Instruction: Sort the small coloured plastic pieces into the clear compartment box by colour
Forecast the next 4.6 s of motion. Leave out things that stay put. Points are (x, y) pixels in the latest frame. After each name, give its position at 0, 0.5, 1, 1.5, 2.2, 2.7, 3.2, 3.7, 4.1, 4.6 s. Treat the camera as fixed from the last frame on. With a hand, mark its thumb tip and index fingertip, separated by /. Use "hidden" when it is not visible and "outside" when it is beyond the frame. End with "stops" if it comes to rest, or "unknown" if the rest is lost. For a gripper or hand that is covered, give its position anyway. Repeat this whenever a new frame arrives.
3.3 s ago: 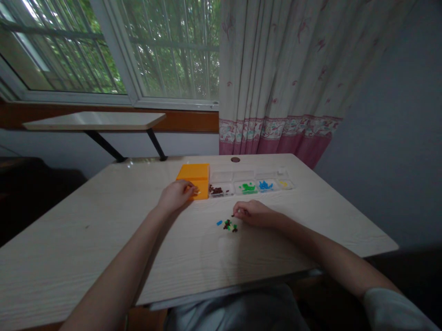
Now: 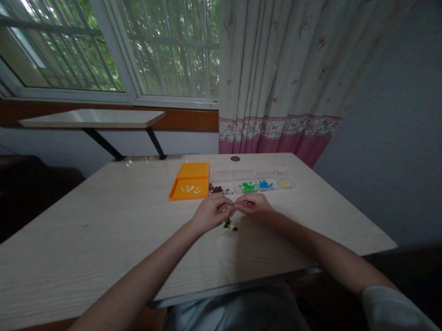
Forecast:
small green plastic piece: (233, 204) (234, 205) (240, 195) (244, 190) (249, 185) hidden hidden hidden hidden hidden
small brown plastic piece: hidden hidden hidden hidden hidden (229, 218) (231, 208) (231, 206) (233, 203) (229, 199)
left hand: (231, 208)/(233, 207) (231, 209)/(231, 207) (228, 217)/(229, 219) (227, 216)/(228, 219) (228, 216)/(230, 219) (227, 216)/(231, 219) (228, 207)/(229, 211) (233, 204)/(231, 211) (232, 206)/(233, 205) (227, 202)/(229, 201)
right hand: (236, 207)/(235, 205) (237, 206)/(236, 205) (243, 199)/(240, 197) (246, 193)/(243, 191) (251, 187)/(248, 186) (244, 203)/(238, 202) (239, 207)/(235, 205) (236, 209)/(233, 206) (235, 205)/(234, 202) (236, 206)/(234, 202)

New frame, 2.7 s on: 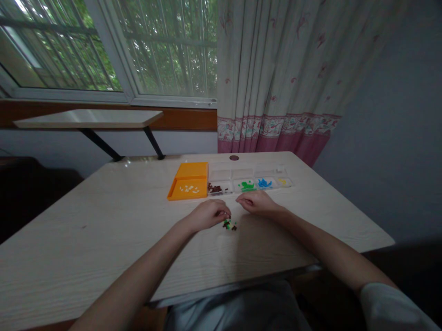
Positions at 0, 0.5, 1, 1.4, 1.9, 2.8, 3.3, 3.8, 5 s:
small brown plastic piece: (229, 218) (230, 207) (230, 206) (232, 202) (228, 199) (218, 188) hidden hidden hidden
small green plastic piece: hidden hidden hidden hidden hidden hidden (234, 223) (233, 203) (232, 203)
left hand: (227, 216)/(231, 218) (227, 206)/(229, 210) (232, 204)/(231, 210) (231, 205)/(232, 204) (226, 202)/(228, 200) (215, 191)/(216, 190) (209, 187)/(210, 187) (227, 205)/(229, 203) (231, 206)/(231, 205)
right hand: (243, 202)/(237, 202) (238, 206)/(234, 204) (235, 208)/(232, 205) (235, 204)/(233, 201) (235, 205)/(233, 201) (240, 224)/(236, 224) (242, 222)/(237, 224) (234, 203)/(234, 206) (236, 206)/(233, 204)

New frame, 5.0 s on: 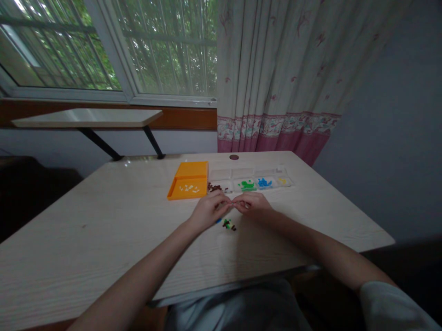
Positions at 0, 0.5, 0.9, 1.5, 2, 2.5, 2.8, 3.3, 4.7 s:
small green plastic piece: (231, 202) (235, 199) (243, 190) (251, 179) hidden hidden hidden hidden hidden
small blue plastic piece: (218, 221) (218, 221) (219, 220) (219, 213) (225, 210) (228, 209) (229, 208) (246, 185) hidden
left hand: (231, 205)/(230, 204) (227, 207)/(225, 208) (220, 224)/(215, 219) (218, 217)/(215, 216) (219, 212)/(221, 212) (223, 212)/(226, 210) (225, 211)/(227, 210) (222, 224)/(222, 221) (231, 203)/(228, 209)
right hand: (235, 205)/(233, 203) (238, 201)/(236, 200) (246, 194)/(243, 193) (254, 182)/(251, 180) (236, 207)/(233, 203) (232, 213)/(230, 208) (233, 211)/(230, 207) (249, 189)/(247, 185) (234, 207)/(232, 203)

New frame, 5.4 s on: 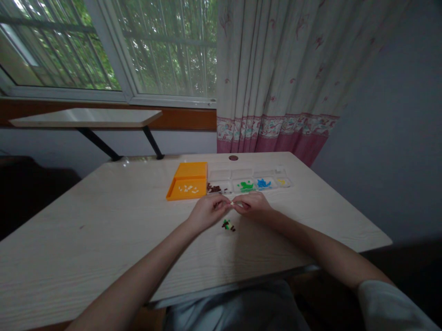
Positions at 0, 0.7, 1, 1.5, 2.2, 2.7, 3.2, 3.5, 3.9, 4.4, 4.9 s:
small white plastic piece: (232, 203) (220, 189) (218, 188) (192, 187) hidden hidden hidden hidden hidden hidden hidden
small white plastic piece: hidden hidden hidden (232, 219) (232, 212) (231, 208) (220, 193) (220, 193) (199, 185) hidden hidden
small brown plastic piece: hidden hidden hidden hidden hidden hidden hidden (233, 226) (236, 223) (236, 218) (234, 212)
left hand: (231, 206)/(230, 206) (218, 193)/(218, 192) (216, 191)/(215, 190) (192, 187)/(190, 187) (221, 208)/(225, 210) (230, 210)/(229, 211) (217, 196)/(217, 195) (218, 197)/(217, 194) (198, 187)/(197, 187) (187, 188)/(186, 187) (216, 200)/(218, 201)
right hand: (234, 206)/(234, 204) (236, 218)/(227, 219) (238, 219)/(232, 220) (239, 218)/(234, 219) (236, 213)/(233, 212) (234, 210)/(233, 208) (236, 228)/(238, 224) (236, 230)/(237, 225) (240, 222)/(237, 224) (242, 218)/(237, 219) (237, 211)/(235, 211)

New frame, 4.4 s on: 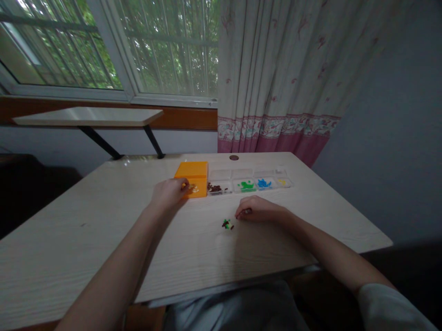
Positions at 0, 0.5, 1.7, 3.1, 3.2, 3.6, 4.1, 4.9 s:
small brown plastic piece: (236, 218) (235, 212) (232, 205) (218, 187) (216, 187) hidden hidden hidden
small brown plastic piece: hidden hidden hidden (233, 228) (233, 228) (232, 221) (233, 204) (218, 184)
left hand: (188, 187)/(186, 187) (217, 200)/(218, 201) (229, 209)/(231, 210) (214, 191)/(215, 188) (214, 190)/(215, 188) (211, 188)/(211, 186) (231, 206)/(232, 206) (215, 188)/(216, 186)
right hand: (242, 218)/(237, 219) (237, 211)/(235, 211) (235, 207)/(234, 205) (238, 228)/(235, 226) (239, 228)/(235, 226) (238, 221)/(236, 221) (236, 207)/(235, 205) (238, 220)/(231, 221)

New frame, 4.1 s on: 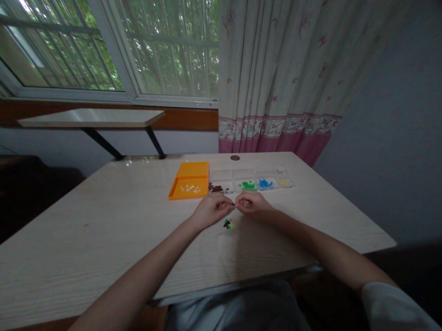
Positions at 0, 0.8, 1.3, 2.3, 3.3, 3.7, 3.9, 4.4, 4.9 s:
small brown plastic piece: (234, 204) (219, 184) (220, 186) hidden hidden hidden hidden hidden hidden
small white plastic piece: hidden hidden hidden (231, 222) (233, 204) (233, 204) (228, 195) (221, 187) (203, 178)
left hand: (232, 207)/(233, 206) (216, 188)/(217, 186) (218, 189)/(219, 187) (215, 190)/(214, 190) (231, 208)/(232, 207) (230, 207)/(231, 208) (226, 200)/(227, 199) (218, 191)/(219, 189) (201, 181)/(201, 181)
right hand: (238, 207)/(236, 205) (240, 220)/(232, 221) (240, 219)/(233, 221) (238, 223)/(235, 224) (236, 206)/(236, 204) (235, 207)/(235, 205) (237, 206)/(235, 204) (238, 220)/(232, 220) (237, 217)/(233, 219)

